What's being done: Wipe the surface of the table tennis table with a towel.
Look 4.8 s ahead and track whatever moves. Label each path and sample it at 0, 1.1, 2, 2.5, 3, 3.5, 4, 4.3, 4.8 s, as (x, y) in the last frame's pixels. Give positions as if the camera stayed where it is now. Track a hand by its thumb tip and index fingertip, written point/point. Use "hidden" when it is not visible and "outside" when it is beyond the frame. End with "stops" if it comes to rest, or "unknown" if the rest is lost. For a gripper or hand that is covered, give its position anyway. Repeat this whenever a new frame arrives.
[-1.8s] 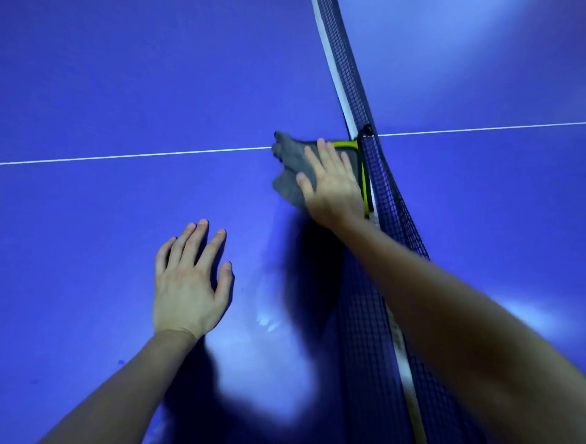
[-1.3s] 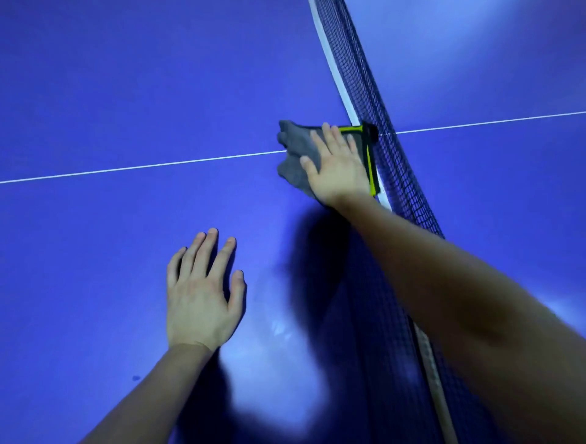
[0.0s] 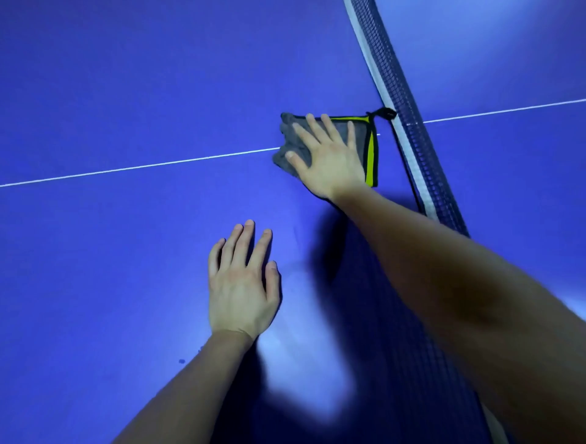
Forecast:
grey towel with yellow and black trim: (328, 150) outside outside outside outside outside outside outside outside
left hand: (266, 259)/(263, 230) (270, 260)/(265, 231) outside outside outside outside outside outside outside
right hand: (291, 153)/(299, 126) outside/(395, 417) outside outside outside/(403, 404) outside/(424, 423) outside outside outside/(370, 405)

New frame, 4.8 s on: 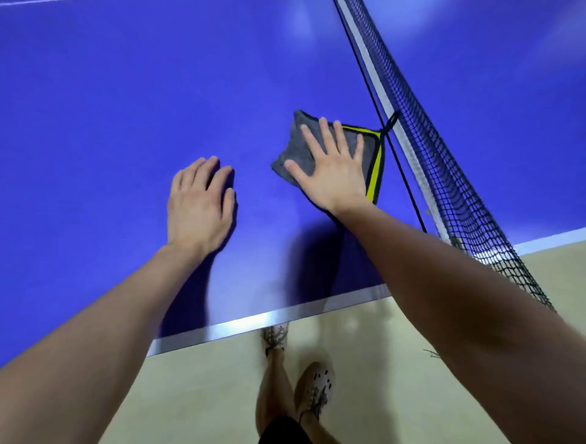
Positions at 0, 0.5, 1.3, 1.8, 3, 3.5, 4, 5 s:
grey towel with yellow and black trim: (331, 163) (304, 160) (282, 113) (271, 23) (256, 3) (257, 17) (259, 35) (239, 79)
left hand: (227, 187)/(224, 169) (222, 190)/(222, 172) (223, 187)/(226, 176) (189, 18)/(186, 8) (189, 28)/(178, 11) (187, 30)/(179, 13) (186, 31)/(180, 13) (181, 66)/(169, 44)
right hand: (290, 162)/(309, 128) (268, 176)/(269, 137) (249, 130)/(249, 94) (239, 15)/outside (231, 1)/outside (229, 23)/(230, 1) (234, 40)/(230, 20) (204, 76)/(215, 54)

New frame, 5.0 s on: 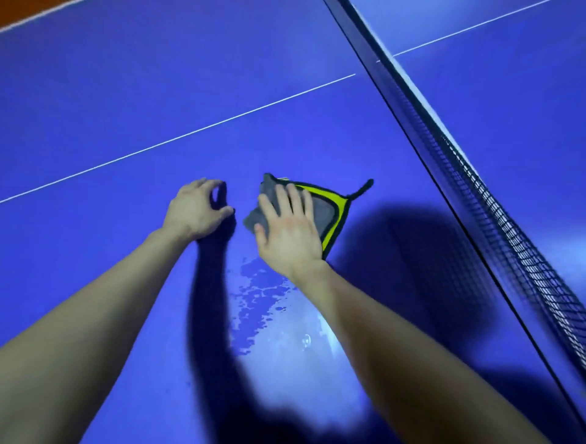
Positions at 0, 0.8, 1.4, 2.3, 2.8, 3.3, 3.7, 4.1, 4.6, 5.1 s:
grey towel with yellow and black trim: (296, 218) (426, 216) (457, 246) (348, 410) outside (464, 421) outside outside outside outside
left hand: (234, 209)/(218, 183) (234, 242)/(216, 204) (235, 241)/(216, 209) outside/(229, 441) outside/(230, 442) outside outside outside outside/(239, 441) outside
right hand: (260, 227)/(267, 197) (392, 212)/(406, 187) (423, 240)/(440, 211) (305, 415)/(310, 370) outside/(448, 408) (420, 405)/(434, 368) outside/(424, 431) outside outside outside/(557, 442)

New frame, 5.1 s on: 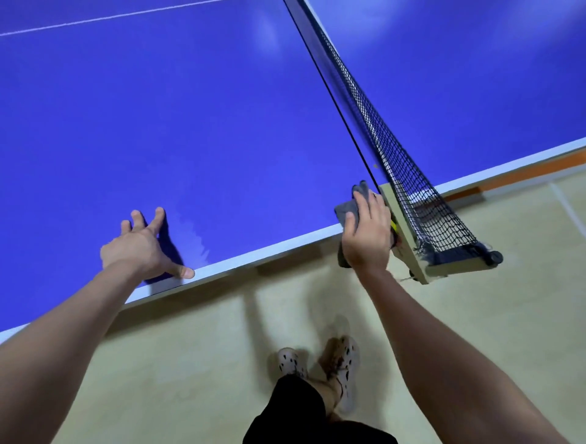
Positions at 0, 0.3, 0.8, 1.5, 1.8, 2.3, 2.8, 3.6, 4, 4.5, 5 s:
grey towel with yellow and black trim: (366, 224) (317, 237) (364, 230) (227, 256) (201, 174) (199, 166) (193, 175) (229, 54) (185, 101) (168, 94) (163, 57)
left hand: (200, 280)/(163, 205) (201, 279)/(163, 205) (200, 279)/(161, 205) (154, 273)/(144, 206) (118, 251)/(89, 183) (124, 229)/(106, 158) (107, 204)/(109, 159) (130, 134)/(106, 74) (129, 134)/(111, 71) (127, 133)/(110, 67) (127, 135)/(108, 65)
right hand: (353, 213)/(361, 193) (303, 228)/(308, 202) (353, 216)/(374, 198) (191, 267)/(181, 241) (164, 164)/(170, 136) (170, 175)/(161, 141) (170, 188)/(143, 166) (202, 37)/(213, 17) (166, 115)/(143, 98) (145, 105)/(123, 88) (136, 59)/(124, 39)

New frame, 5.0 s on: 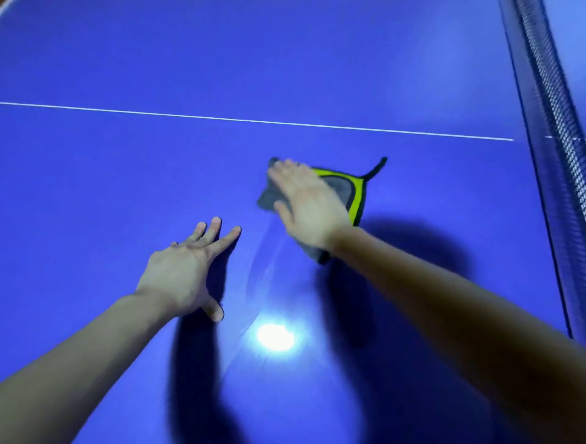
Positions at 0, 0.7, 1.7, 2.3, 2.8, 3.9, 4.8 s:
grey towel with yellow and black trim: (314, 205) (315, 266) (360, 182) (357, 161) (326, 159) (210, 158) (345, 282)
left hand: (224, 321)/(241, 218) (226, 314)/(241, 214) (188, 284)/(212, 205) (146, 288)/(162, 192) (146, 287)/(159, 189) (146, 285)/(161, 189) (125, 333)/(111, 254)
right hand: (280, 203)/(276, 169) (289, 289)/(265, 255) (337, 163)/(364, 138) (337, 136)/(368, 119) (297, 138)/(324, 124) (175, 147)/(189, 127) (317, 257)/(336, 235)

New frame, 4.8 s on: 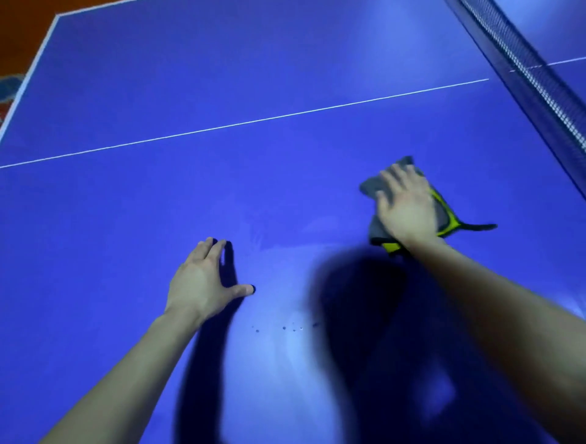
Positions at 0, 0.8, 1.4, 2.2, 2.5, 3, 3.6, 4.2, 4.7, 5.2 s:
grey towel with yellow and black trim: (407, 208) (461, 269) (451, 371) (504, 406) (430, 422) outside (428, 436) (330, 401) (303, 337) (308, 224)
left hand: (260, 285)/(223, 234) (252, 414)/(219, 304) (254, 413)/(220, 307) outside/(203, 385) outside/(207, 382) outside/(205, 388) outside/(208, 385) (197, 410)/(194, 379) (200, 288)/(191, 262) (204, 255)/(194, 225)
right hand: (381, 195)/(387, 177) (434, 252)/(448, 231) (415, 348)/(427, 319) (473, 391)/(485, 350) (396, 403)/(419, 361) (428, 429)/(436, 381) (392, 415)/(402, 368) (293, 397)/(280, 359) (269, 337)/(257, 309) (278, 221)/(275, 191)

